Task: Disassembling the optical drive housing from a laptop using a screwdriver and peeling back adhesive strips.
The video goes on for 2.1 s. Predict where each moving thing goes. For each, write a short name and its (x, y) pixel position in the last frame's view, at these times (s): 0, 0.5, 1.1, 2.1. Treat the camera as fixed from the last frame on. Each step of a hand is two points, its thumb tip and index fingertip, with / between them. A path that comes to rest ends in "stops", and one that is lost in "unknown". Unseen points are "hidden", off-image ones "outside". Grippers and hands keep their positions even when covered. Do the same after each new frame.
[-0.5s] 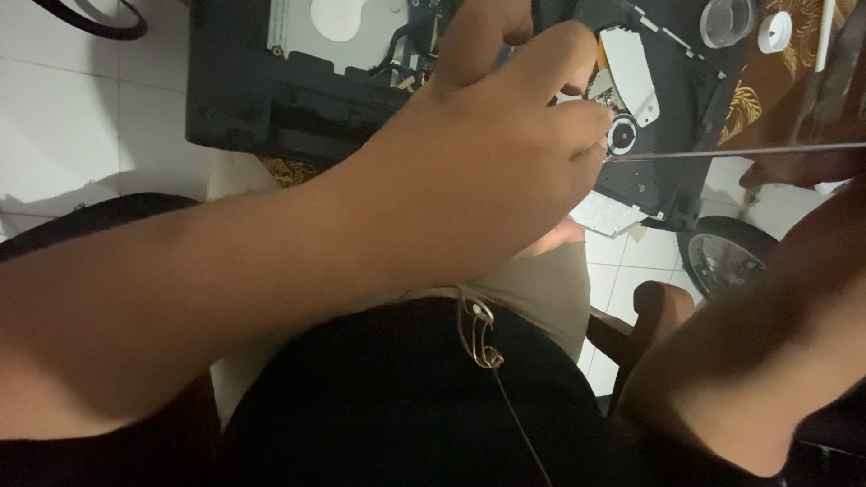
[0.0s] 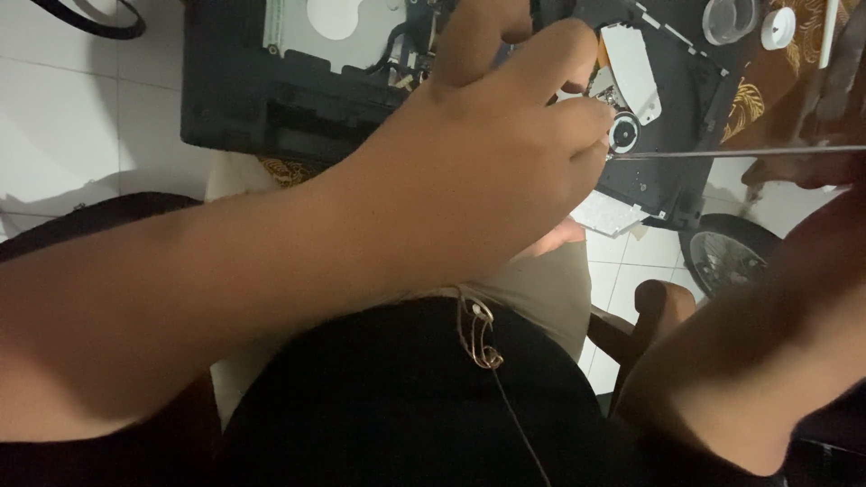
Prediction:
long metal screwdriver: (764, 156) (756, 172) (717, 200) (692, 216)
laptop optical drive: (636, 118) (632, 109) (662, 88) (663, 73)
left hand: (578, 230)/(537, 146) (574, 212)/(537, 141) (644, 166)/(585, 156) (618, 111)/(593, 109)

